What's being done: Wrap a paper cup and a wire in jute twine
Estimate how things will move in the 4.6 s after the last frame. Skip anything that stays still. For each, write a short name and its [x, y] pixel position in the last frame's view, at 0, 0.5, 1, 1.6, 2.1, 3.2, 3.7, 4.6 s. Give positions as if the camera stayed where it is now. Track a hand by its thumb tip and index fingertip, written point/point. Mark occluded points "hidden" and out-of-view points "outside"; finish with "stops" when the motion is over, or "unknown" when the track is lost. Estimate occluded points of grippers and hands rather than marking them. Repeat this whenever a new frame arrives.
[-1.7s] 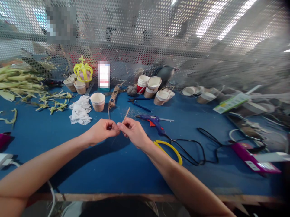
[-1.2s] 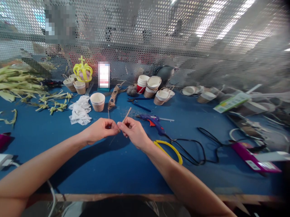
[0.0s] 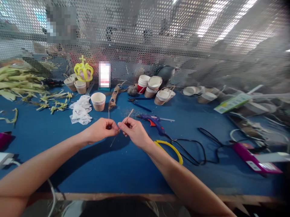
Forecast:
thin wire partly wrapped in jute twine: [121, 126] [121, 127] [117, 119] [117, 118] [123, 124] [123, 129] stops
strand of jute twine: [109, 117] [109, 117] [109, 113] [109, 112] [108, 117] [111, 122] stops
left hand: [120, 132]/[117, 134] [121, 132]/[116, 134] [120, 121]/[116, 124] [119, 121]/[115, 123] [125, 130]/[119, 132] [121, 136]/[118, 136] stops

